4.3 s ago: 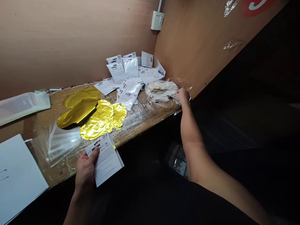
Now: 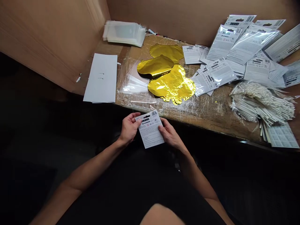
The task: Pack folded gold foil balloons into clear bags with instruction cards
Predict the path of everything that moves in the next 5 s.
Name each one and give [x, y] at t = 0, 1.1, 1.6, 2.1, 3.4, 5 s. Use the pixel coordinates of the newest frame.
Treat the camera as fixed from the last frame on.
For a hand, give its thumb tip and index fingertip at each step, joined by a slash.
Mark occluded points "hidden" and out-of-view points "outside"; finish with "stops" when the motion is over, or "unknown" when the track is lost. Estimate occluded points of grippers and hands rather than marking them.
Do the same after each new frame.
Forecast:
white instruction card: [150, 129] [168, 114] [173, 95] [172, 91] [264, 61] [277, 67]
clear plastic bag: [147, 122] [168, 114] [174, 98] [172, 93] [264, 61] [277, 67]
gold foil balloon: [155, 66] [155, 66] [155, 66] [155, 66] [157, 62] [164, 72]
left hand: [145, 119]/[141, 116] [168, 125]/[169, 110] [172, 106]/[174, 106] [170, 102]/[173, 104] [152, 67]/[142, 56] [159, 66]/[153, 55]
right hand: [158, 125]/[155, 122] [171, 122]/[168, 129] [176, 114]/[172, 114] [169, 109]/[167, 110] [250, 52]/[249, 55] [168, 85]/[167, 84]

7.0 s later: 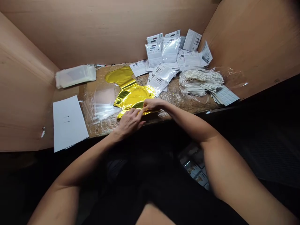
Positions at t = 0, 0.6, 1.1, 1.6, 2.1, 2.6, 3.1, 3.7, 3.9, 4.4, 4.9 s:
gold foil balloon: [134, 108] [117, 103] [133, 126] [126, 116] [128, 133] [124, 131] [114, 125] hidden hidden hidden hidden
white instruction card: [69, 122] [69, 122] [69, 122] [69, 122] [69, 122] [67, 122] [104, 107] [146, 139] [150, 135] [153, 114] [147, 116]
left hand: [140, 117]/[141, 111] [118, 103]/[120, 103] [124, 113]/[125, 113] [129, 122]/[125, 114] [126, 133]/[130, 126] [57, 132]/[50, 133] [110, 120]/[106, 118] [143, 131]/[138, 129] [148, 124]/[140, 126] [160, 105]/[154, 103] [153, 106]/[149, 105]
right hand: [142, 111]/[148, 111] [129, 86]/[130, 91] [129, 110]/[132, 110] [127, 120]/[128, 117] [130, 127]/[130, 127] [124, 126]/[130, 128] [117, 118]/[124, 117] [140, 123]/[145, 126] [146, 119]/[149, 124] [194, 96]/[188, 100] [214, 97]/[214, 98]

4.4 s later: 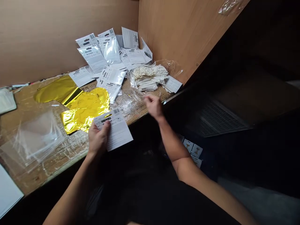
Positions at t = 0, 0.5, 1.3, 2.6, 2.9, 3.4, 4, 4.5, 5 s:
white instruction card: [114, 129] [107, 133] [94, 140] [87, 158] [56, 189] [71, 171] [62, 164] [89, 146] [77, 136]
white paper straw: hidden [163, 87] [110, 128] hidden hidden hidden hidden hidden hidden
clear plastic bag: hidden hidden hidden outside outside [33, 171] [54, 168] [87, 148] [75, 140]
left hand: [111, 121]/[107, 119] [104, 124]/[102, 123] [89, 130]/[92, 129] outside [27, 132]/[30, 138] [64, 154]/[66, 147] [71, 147]/[74, 144] [109, 153]/[107, 142] [97, 133]/[92, 134]
right hand: [145, 98]/[143, 103] [166, 91]/[166, 91] [120, 135]/[124, 137] [104, 145]/[103, 145] [83, 162]/[87, 164] [98, 153]/[104, 156] [94, 158]/[102, 152] [107, 152]/[113, 153] [105, 142]/[101, 143]

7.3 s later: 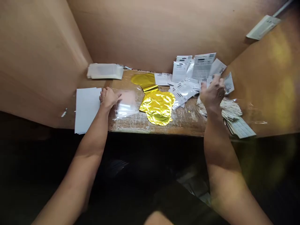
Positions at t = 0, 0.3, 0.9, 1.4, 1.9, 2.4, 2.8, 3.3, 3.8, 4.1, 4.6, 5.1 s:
white instruction card: [203, 66] [199, 81] stops
clear plastic bag: [203, 66] [199, 81] stops
gold foil balloon: [157, 106] [156, 103] [160, 105] [158, 124] [165, 125] [174, 123] [168, 124] [168, 119] [181, 132] [171, 123] [164, 135] [142, 137]
left hand: [121, 94]/[112, 91] [118, 91]/[111, 89] [145, 107]/[141, 101] [145, 140]/[147, 130] [151, 135]/[154, 138] [159, 120]/[159, 119] [154, 130]/[155, 129] [160, 120]/[159, 120] [160, 119]/[160, 118] [158, 125]/[158, 122] [147, 127]/[149, 129] [95, 113]/[80, 108]
right hand: [200, 81]/[206, 75] [156, 112]/[158, 112] [160, 115]/[161, 115] [152, 138]/[151, 140] [165, 135]/[161, 135] [163, 133]/[160, 125] [166, 130]/[163, 132] [166, 112]/[173, 115] [164, 116]/[165, 118] [163, 115]/[162, 116] [160, 130]/[159, 133] [150, 131]/[154, 134]

